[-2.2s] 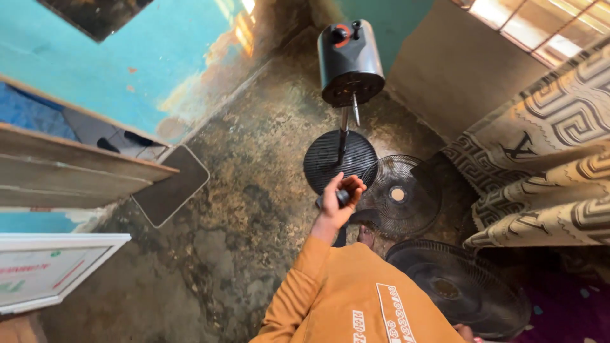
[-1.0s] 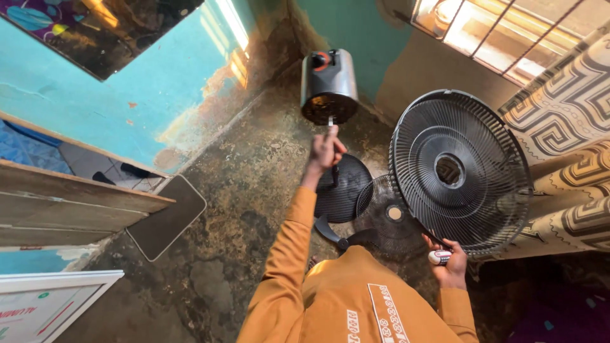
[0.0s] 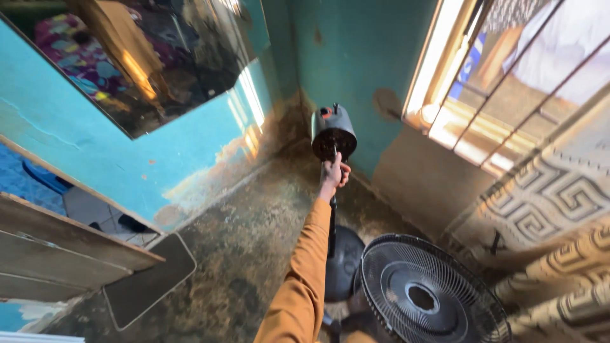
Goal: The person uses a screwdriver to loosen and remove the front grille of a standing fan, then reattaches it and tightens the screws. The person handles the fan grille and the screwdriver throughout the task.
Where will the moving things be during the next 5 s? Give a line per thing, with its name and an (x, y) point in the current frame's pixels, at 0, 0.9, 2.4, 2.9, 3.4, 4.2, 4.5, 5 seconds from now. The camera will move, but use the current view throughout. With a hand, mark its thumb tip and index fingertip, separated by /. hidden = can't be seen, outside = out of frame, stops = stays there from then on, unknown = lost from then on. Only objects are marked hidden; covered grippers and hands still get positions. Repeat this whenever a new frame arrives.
black rear fan grille: (426, 297) (462, 229) (341, 174) (342, 181) (331, 185) (325, 177) (335, 179) (338, 172)
red-handled screwdriver: outside outside (400, 234) (400, 233) (415, 216) (421, 197) (432, 197) (439, 225)
standing fan with grey motor housing: (333, 133) (320, 135) stops
left hand: (338, 151)/(346, 169) (325, 186)/(331, 206) (282, 234)/(292, 234) (287, 238)/(294, 238) (289, 242)/(299, 244) (303, 223)/(310, 230) (303, 219)/(313, 220) (302, 219)/(320, 202)
right hand: (430, 300)/(420, 299) (457, 321)/(451, 318) (393, 220)/(395, 213) (394, 218)/(396, 214) (400, 208)/(404, 204) (403, 192)/(408, 186) (409, 191)/(421, 194) (423, 210)/(429, 215)

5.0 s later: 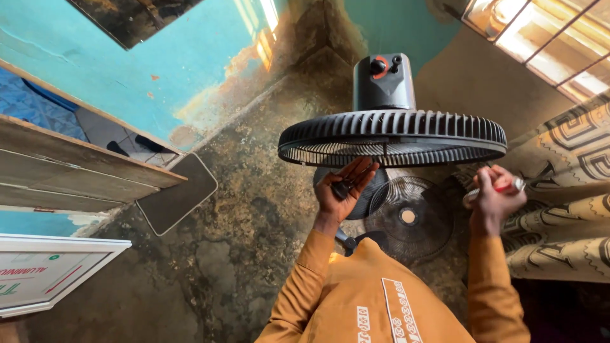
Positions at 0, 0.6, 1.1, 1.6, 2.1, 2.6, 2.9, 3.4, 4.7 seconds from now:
red-handled screwdriver: (500, 190) (398, 212) (417, 212) (410, 211) (455, 213) (485, 254) (479, 248) (428, 223) (406, 233)
small black fan knob: (340, 190) (355, 215) (364, 219) (381, 221) hidden hidden hidden hidden hidden
small metal screws: hidden (372, 203) (368, 209) (365, 213) (363, 217) hidden hidden hidden hidden
left hand: (338, 176)/(360, 156) (354, 202)/(392, 178) (366, 206)/(385, 199) (377, 208)/(391, 199) (366, 201)/(379, 204) (365, 196)/(361, 211) (391, 205)/(390, 220) (384, 202)/(395, 207) (369, 181)/(372, 183)
right hand: (482, 170)/(490, 176) (380, 222)/(389, 218) (390, 219)/(389, 216) (389, 218)/(388, 214) (435, 215)/(433, 215) (470, 239)/(467, 238) (455, 237)/(454, 234) (406, 227)/(408, 217) (406, 249)/(407, 223)

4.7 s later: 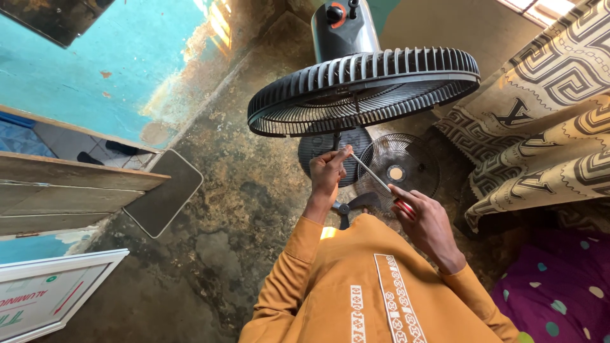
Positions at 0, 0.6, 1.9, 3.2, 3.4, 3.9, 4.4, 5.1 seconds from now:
black rear fan grille: (362, 92) (362, 92) (362, 92) (361, 77) (366, 64) (365, 62) (365, 60) (369, 64)
red-handled screwdriver: (392, 192) (383, 204) (395, 196) (390, 159) (384, 144) (381, 128) (380, 122) (380, 122)
standing fan with grey motor housing: (344, 31) (344, 31) (344, 31) (355, 32) (357, 25) (359, 23) (360, 23) (363, 27)
left hand: (347, 149)/(351, 151) (340, 142)/(346, 148) (351, 126)/(366, 130) outside/(350, 0) outside outside outside outside
right hand: (394, 209)/(391, 183) (390, 234)/(383, 192) (410, 218)/(394, 197) (395, 181)/(392, 158) (385, 163)/(385, 141) (373, 153)/(382, 125) (373, 147)/(384, 118) (372, 146)/(381, 119)

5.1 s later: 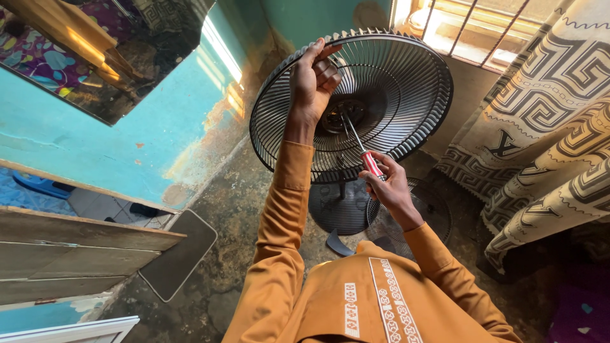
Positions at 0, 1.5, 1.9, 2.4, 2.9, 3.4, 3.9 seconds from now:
black rear fan grille: (351, 108) (352, 111) (350, 110) (348, 122) (344, 109) (350, 114) (339, 117)
red-handled screwdriver: (366, 153) (365, 152) (362, 151) (356, 156) (353, 152) (358, 161) (360, 165)
standing fan with grey motor housing: (345, 82) (346, 83) (344, 83) (327, 79) (335, 81) (321, 75) (323, 68)
left hand: (318, 41)/(339, 48) (320, 44)/(341, 51) (321, 51)/(343, 60) (319, 91)/(333, 93) (315, 56)/(340, 65) (330, 99)/(349, 104) (334, 103)/(343, 109)
right hand: (361, 174)/(367, 151) (362, 171)/(368, 150) (364, 163)/(361, 150) (363, 160)/(354, 154) (358, 163)/(352, 154) (361, 172)/(358, 159) (364, 172)/(359, 169)

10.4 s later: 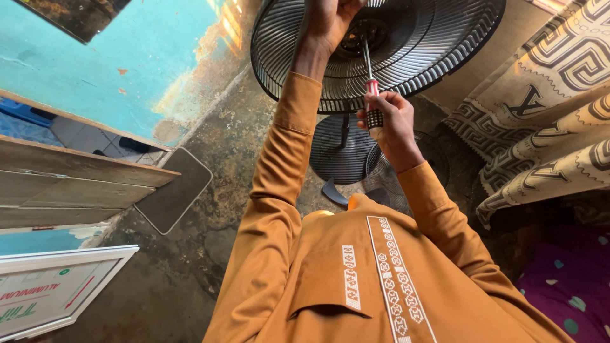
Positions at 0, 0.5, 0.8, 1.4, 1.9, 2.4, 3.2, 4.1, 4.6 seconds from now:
red-handled screwdriver: (371, 83) (371, 84) (370, 83) (376, 84) (372, 89) (371, 92) (378, 92) (379, 96) (382, 98)
right hand: (372, 94)/(374, 96) (368, 100)/(380, 97) (377, 98)/(372, 95) (375, 101)/(374, 96) (365, 123)/(393, 97) (377, 127)/(379, 113) (393, 120)/(378, 135) (383, 125)/(387, 111) (379, 123)/(382, 118)

